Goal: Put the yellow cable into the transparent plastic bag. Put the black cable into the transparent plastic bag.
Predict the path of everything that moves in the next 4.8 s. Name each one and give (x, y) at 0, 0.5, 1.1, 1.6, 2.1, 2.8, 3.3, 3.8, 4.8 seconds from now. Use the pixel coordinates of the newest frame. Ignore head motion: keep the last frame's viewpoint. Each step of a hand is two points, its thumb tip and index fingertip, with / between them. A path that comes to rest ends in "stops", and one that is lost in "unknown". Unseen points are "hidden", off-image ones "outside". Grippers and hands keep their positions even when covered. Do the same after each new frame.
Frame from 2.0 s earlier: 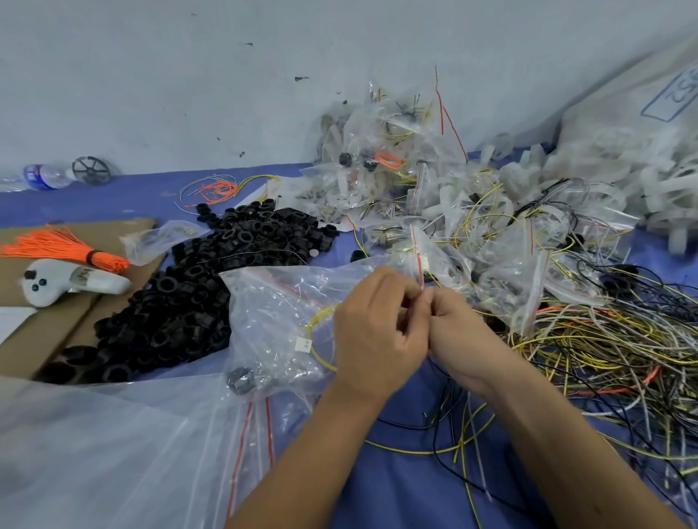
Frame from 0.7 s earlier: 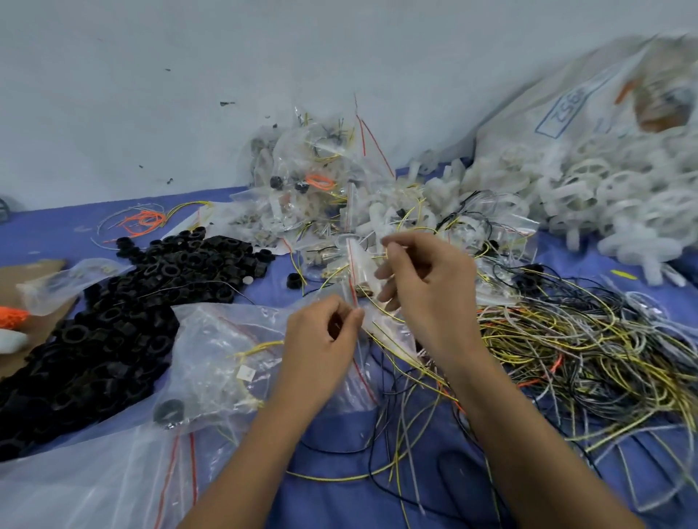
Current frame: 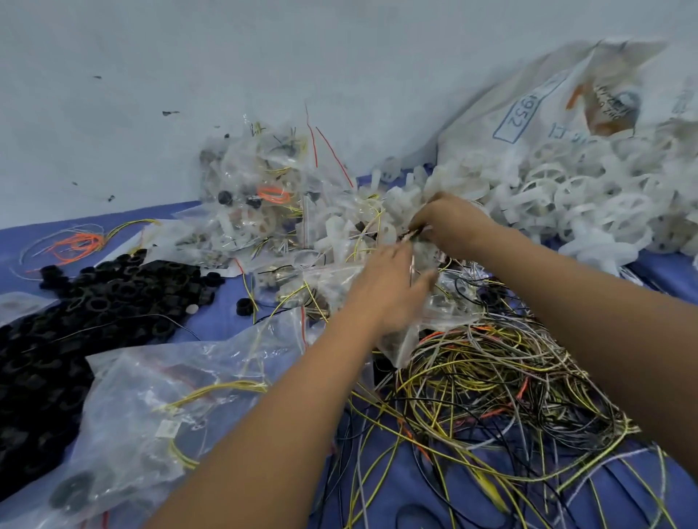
coiled yellow cable: (216, 420) (216, 420) (216, 420) (257, 417) (254, 415) (266, 412) (261, 410) (173, 437) (186, 442)
coiled black cable: (412, 231) (413, 221) (315, 277) (299, 351) (303, 365) (325, 328) (311, 352) (277, 371) (204, 414)
left hand: (434, 266)/(409, 242) (415, 283)/(400, 277) (278, 343)/(255, 327) (230, 339)/(225, 353) (211, 333)/(212, 348) (232, 340)/(230, 344) (234, 341)/(237, 344) (267, 332)/(269, 332) (289, 350)/(293, 346)
right hand: (424, 234)/(406, 230) (433, 217)/(434, 220) (349, 271)/(343, 277) (319, 333)/(319, 343) (323, 337)/(317, 349) (348, 314)/(338, 312) (334, 334)/(321, 332) (288, 364)/(280, 369) (300, 319)/(251, 347)

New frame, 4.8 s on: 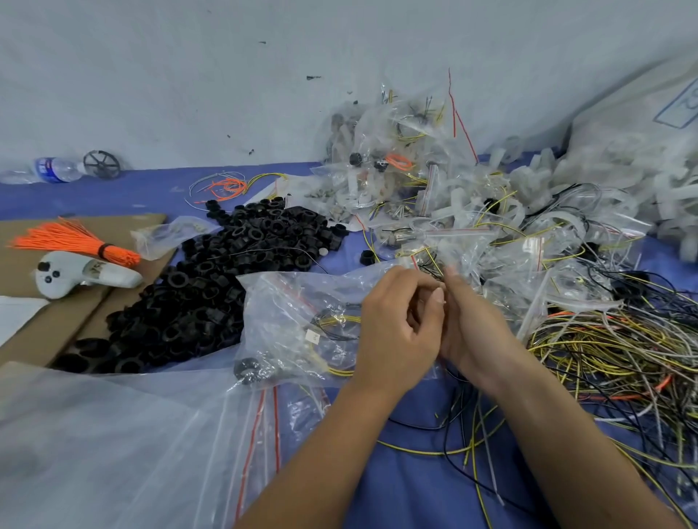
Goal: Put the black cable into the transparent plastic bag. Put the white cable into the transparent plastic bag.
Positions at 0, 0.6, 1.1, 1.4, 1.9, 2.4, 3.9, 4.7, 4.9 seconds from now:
coiled yellow cable: (340, 345) (349, 345) (358, 344) stops
coiled white cable: hidden hidden hidden hidden (568, 201) (575, 219) (428, 271) (449, 256) (437, 258)
left hand: (433, 290)/(437, 288) (452, 335)/(452, 335) (466, 265)/(464, 282) (568, 246)/(555, 225) (566, 269)/(557, 247) (560, 271)/(551, 248) (410, 270)/(428, 272) (428, 279)/(441, 284) (425, 274)/(444, 272)
right hand: (441, 268)/(394, 283) (434, 285)/(435, 281) (500, 244)/(491, 243) (577, 196)/(562, 196) (576, 193)/(588, 186) (596, 217)/(601, 218) (454, 268)/(460, 255) (471, 257)/(463, 279) (448, 275)/(435, 281)

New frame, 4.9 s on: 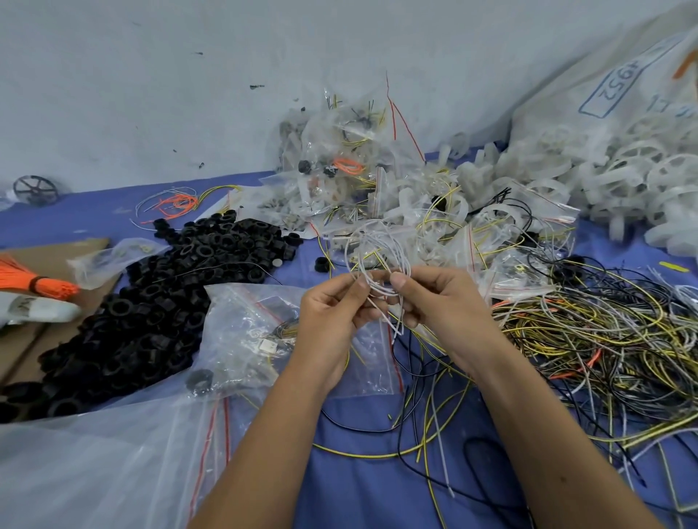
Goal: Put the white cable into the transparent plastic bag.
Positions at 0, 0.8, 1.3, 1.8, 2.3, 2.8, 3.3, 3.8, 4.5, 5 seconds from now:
transparent zip bag with red seal: (289, 340) (289, 340) (289, 340) (288, 340) (282, 342) (282, 343) (279, 339) (280, 336) (303, 334) (290, 333)
coiled yellow cable: (316, 351) (316, 351) (316, 351) (316, 351) (318, 361) (323, 362) (325, 353) (318, 357) (305, 364) (294, 369)
coiled black cable: (290, 335) (290, 335) (290, 335) (290, 335) hidden hidden hidden hidden (304, 349) (295, 344)
coiled white cable: (378, 262) (409, 259) (409, 265) (409, 270) (410, 275) (387, 284) (391, 297) (366, 298) (315, 333) (291, 341)
left hand: (368, 278)/(386, 274) (391, 304)/(365, 307) (400, 308)/(356, 291) (382, 301)/(351, 288) (348, 299)/(361, 310) (350, 289)/(356, 306) (332, 264)/(338, 282) (343, 268)/(347, 284) (398, 287)/(392, 298) (381, 271)/(377, 286)
right hand: (391, 277)/(379, 284) (422, 261)/(417, 272) (424, 267)/(435, 254) (430, 266)/(437, 254) (435, 262)/(434, 249) (416, 269)/(411, 260) (423, 280)/(417, 269) (388, 285)/(380, 272) (365, 317)/(359, 317) (364, 322)/(344, 328)

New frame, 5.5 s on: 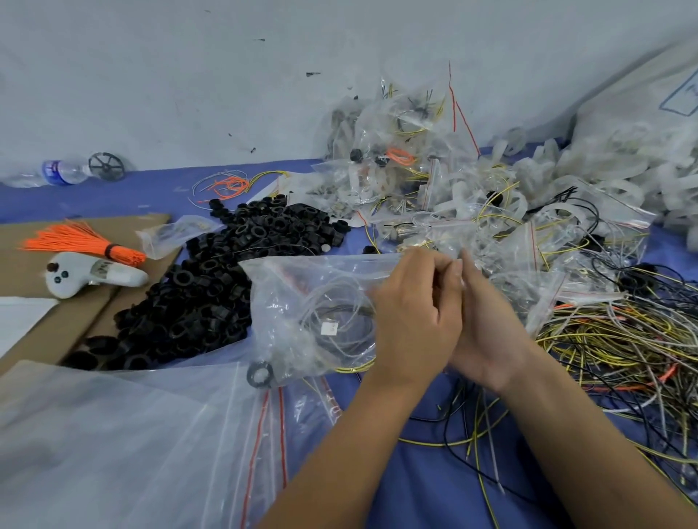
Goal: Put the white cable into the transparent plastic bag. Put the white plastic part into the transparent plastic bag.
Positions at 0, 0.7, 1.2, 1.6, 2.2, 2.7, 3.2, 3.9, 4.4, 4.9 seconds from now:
transparent zip bag with red seal: (344, 316) (331, 319) (332, 325) (334, 323) (330, 326) (324, 325) (324, 320) (345, 316) (334, 317) (332, 317)
coiled yellow cable: (352, 349) (336, 349) (339, 352) (343, 349) (340, 351) (338, 351) (340, 348) (354, 345) stops
coiled black cable: (347, 327) (324, 330) hidden hidden hidden hidden hidden hidden hidden hidden
coiled white cable: (340, 316) (320, 327) (327, 327) (329, 326) (326, 327) (322, 324) (323, 323) (344, 315) (326, 319) hidden
white plastic spoked wheel: (461, 200) (461, 200) (461, 200) (457, 201) (458, 206) (427, 270) (420, 279) (380, 294) (349, 305) (334, 332)
left hand: (445, 263)/(441, 274) (372, 259)/(384, 268) (395, 272)/(397, 283) (439, 286)/(414, 287) (399, 289)/(399, 281) (386, 269)/(385, 267) (389, 258)/(389, 261) (435, 272)/(438, 274) (418, 265)/(420, 267) (420, 262)/(421, 265)
right hand: (450, 251)/(405, 271) (405, 315)/(383, 294) (437, 265)/(424, 263) (471, 187)/(463, 182) (451, 205)/(447, 212) (447, 271)/(430, 238) (432, 291)/(429, 276) (425, 283)/(419, 280) (445, 252)/(388, 283) (445, 253)/(388, 269)

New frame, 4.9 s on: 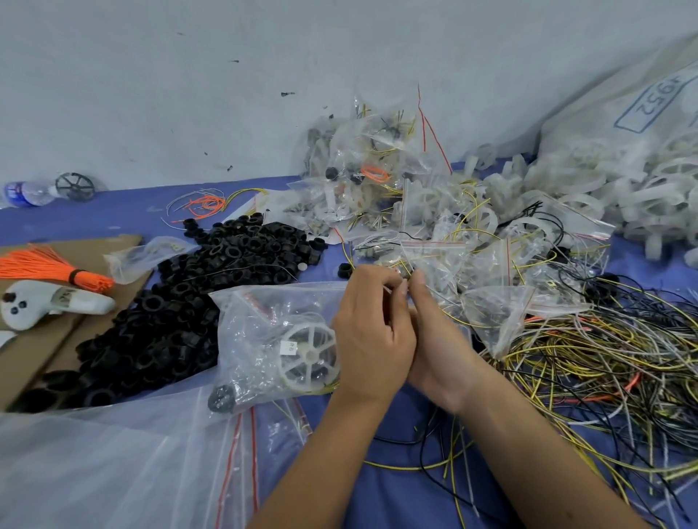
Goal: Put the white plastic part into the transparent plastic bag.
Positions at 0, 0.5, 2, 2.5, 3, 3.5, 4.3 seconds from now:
transparent zip bag with red seal: (305, 340) (306, 339) (302, 338) (302, 337) (296, 337) (285, 342) (324, 330)
white plastic spoked wheel: (308, 356) (314, 352) (323, 342) (323, 341) (316, 341) (309, 345) (345, 346)
white plastic spoked wheel: hidden hidden (496, 197) (485, 212) (429, 244) (394, 296) (361, 299)
left hand: (392, 281)/(392, 285) (387, 286)/(392, 286) (391, 289)/(393, 292) (392, 290)/(394, 293) (376, 282)/(377, 284) (354, 267)/(355, 269) (426, 295)/(435, 292)
right hand: (416, 272)/(361, 290) (395, 279)/(359, 317) (475, 220)/(471, 221) (492, 218)/(482, 208) (444, 259)/(450, 249) (412, 296)/(409, 291) (398, 307)/(403, 303)

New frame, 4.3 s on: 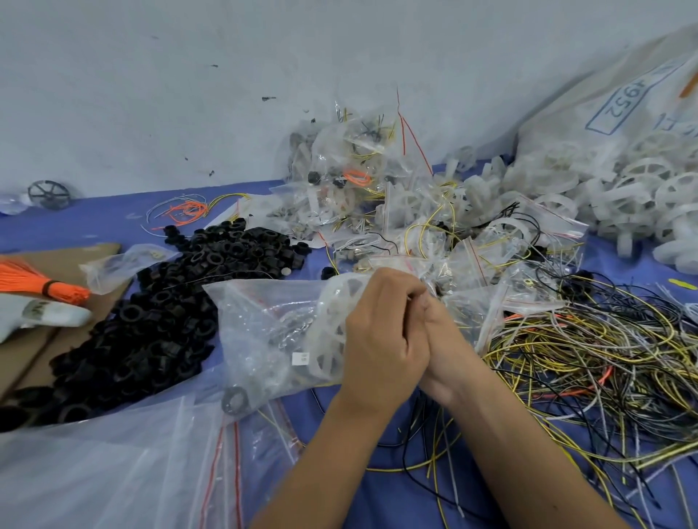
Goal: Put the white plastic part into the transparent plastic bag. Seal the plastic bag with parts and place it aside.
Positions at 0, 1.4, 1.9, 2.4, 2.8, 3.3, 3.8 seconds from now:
transparent zip bag with red seal: (305, 336) (318, 331) (329, 349) (356, 399) (354, 397) (354, 393) (363, 418)
coiled yellow cable: hidden (338, 345) (362, 340) (390, 355) (386, 354) (381, 353) (398, 374)
white plastic spoked wheel: (325, 351) (327, 331) (349, 340) (382, 380) (364, 378) (365, 378) (387, 401)
white plastic spoked wheel: (341, 303) (327, 298) (323, 299) (331, 351) (332, 346) (333, 348) (327, 392)
left hand: (406, 297)/(414, 294) (366, 240)/(358, 256) (332, 274)/(336, 278) (322, 286)/(344, 306) (290, 291)/(284, 304) (291, 291)/(306, 290) (324, 361)/(340, 325)
right hand: (378, 311)/(383, 306) (380, 297)/(356, 293) (391, 270)/(403, 259) (379, 287)/(367, 303) (390, 283)/(392, 298) (403, 275)/(401, 296) (408, 270)/(405, 296)

